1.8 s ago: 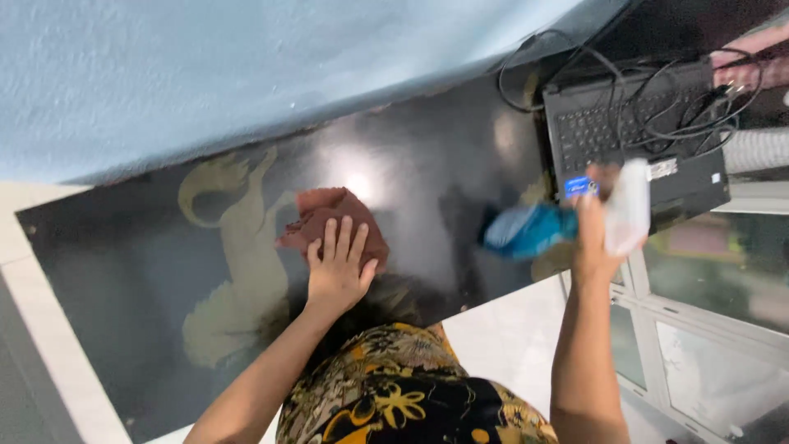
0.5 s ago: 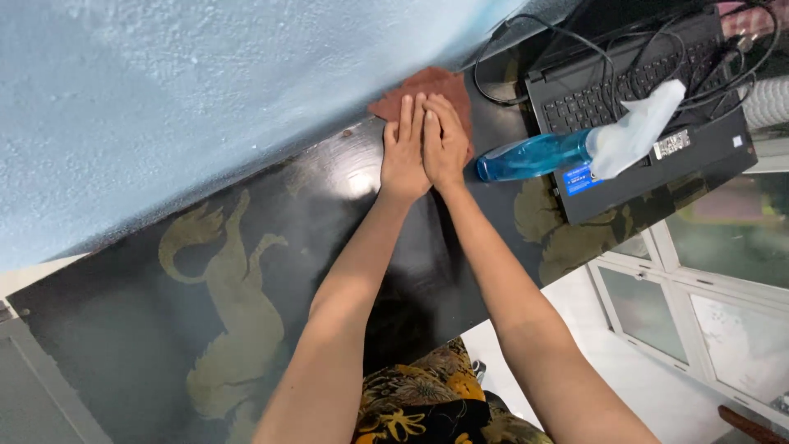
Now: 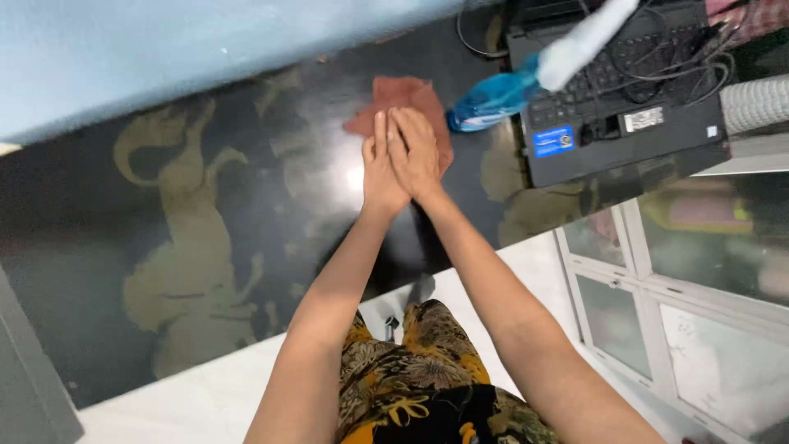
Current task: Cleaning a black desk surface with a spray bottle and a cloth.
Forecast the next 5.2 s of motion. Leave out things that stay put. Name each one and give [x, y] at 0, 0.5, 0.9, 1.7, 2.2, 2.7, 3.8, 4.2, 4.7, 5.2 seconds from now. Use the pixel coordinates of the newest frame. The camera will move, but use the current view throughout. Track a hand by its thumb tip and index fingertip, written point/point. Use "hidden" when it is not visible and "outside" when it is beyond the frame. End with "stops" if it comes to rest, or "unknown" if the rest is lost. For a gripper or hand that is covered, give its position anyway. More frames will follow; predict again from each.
reddish-brown cloth: [402, 118] [403, 185] [368, 220] [338, 78] [326, 99] [310, 187] [297, 100] [308, 195] [277, 116] [278, 72]
left hand: [422, 157]/[409, 118] [429, 215]/[411, 182] [379, 254]/[364, 228] [341, 88]/[321, 54] [331, 117]/[309, 83] [314, 199]/[289, 176] [308, 120]/[281, 90] [317, 211]/[288, 192] [291, 132]/[258, 106] [287, 90]/[257, 54]
right hand: [391, 134]/[394, 114] [408, 198]/[406, 182] [359, 225]/[358, 218] [334, 43]/[332, 33] [316, 78]/[315, 70] [297, 172]/[292, 164] [286, 91]/[279, 78] [300, 189]/[293, 179] [262, 104]/[256, 96] [261, 53]/[257, 43]

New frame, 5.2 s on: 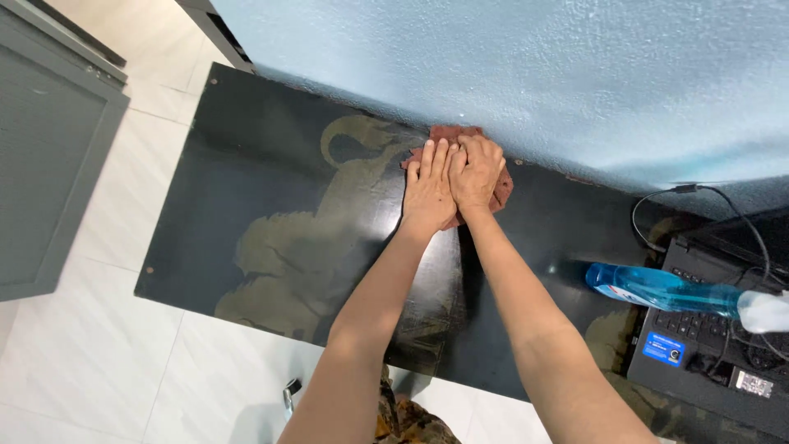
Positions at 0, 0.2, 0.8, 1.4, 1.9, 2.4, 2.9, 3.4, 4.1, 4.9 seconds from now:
reddish-brown cloth: [459, 169] [459, 192] [415, 287] [425, 201] [436, 167] [396, 261] [384, 222] [399, 156] [395, 284] [430, 181]
left hand: [453, 184]/[452, 146] [452, 208]/[452, 171] [414, 308]/[406, 277] [420, 214]/[415, 182] [431, 180]/[425, 143] [396, 276]/[385, 245] [381, 238]/[372, 208] [394, 174]/[387, 138] [406, 282]/[405, 260] [433, 176]/[435, 154]
right hand: [458, 149]/[460, 140] [457, 176]/[459, 164] [412, 277]/[413, 265] [421, 184]/[421, 177] [429, 149]/[430, 137] [389, 247]/[390, 237] [378, 208]/[380, 202] [393, 140]/[393, 134] [411, 268]/[413, 256] [440, 155]/[445, 150]

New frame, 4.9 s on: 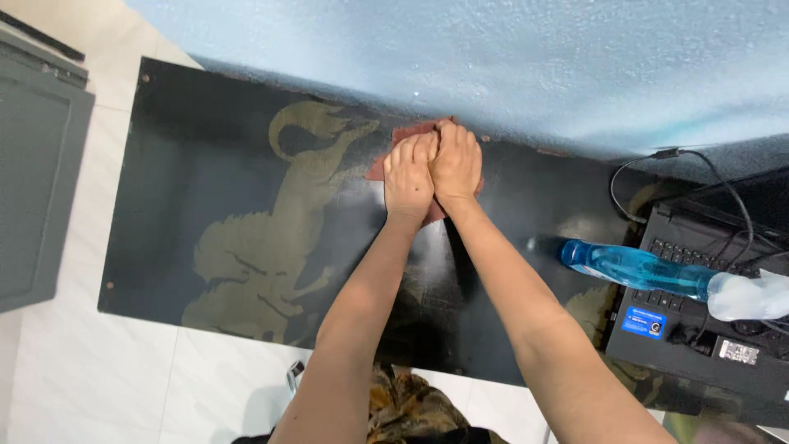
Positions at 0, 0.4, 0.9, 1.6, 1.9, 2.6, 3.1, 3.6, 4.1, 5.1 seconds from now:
reddish-brown cloth: [425, 163] [419, 188] [399, 299] [477, 199] [490, 181] [376, 275] [365, 181] [286, 155] [270, 190] [379, 237]
left hand: [428, 157]/[428, 134] [419, 182]/[409, 154] [404, 289]/[399, 270] [482, 195]/[480, 171] [497, 185]/[498, 160] [373, 269]/[363, 251] [369, 174]/[362, 148] [282, 151]/[273, 125] [278, 192]/[261, 170] [376, 240]/[374, 209]
right hand: [434, 135]/[439, 129] [428, 163]/[434, 161] [409, 273]/[415, 265] [491, 175]/[498, 177] [507, 163]/[515, 161] [377, 247]/[382, 241] [375, 149]/[383, 146] [295, 129]/[300, 130] [269, 187]/[261, 168] [389, 224]/[392, 208]

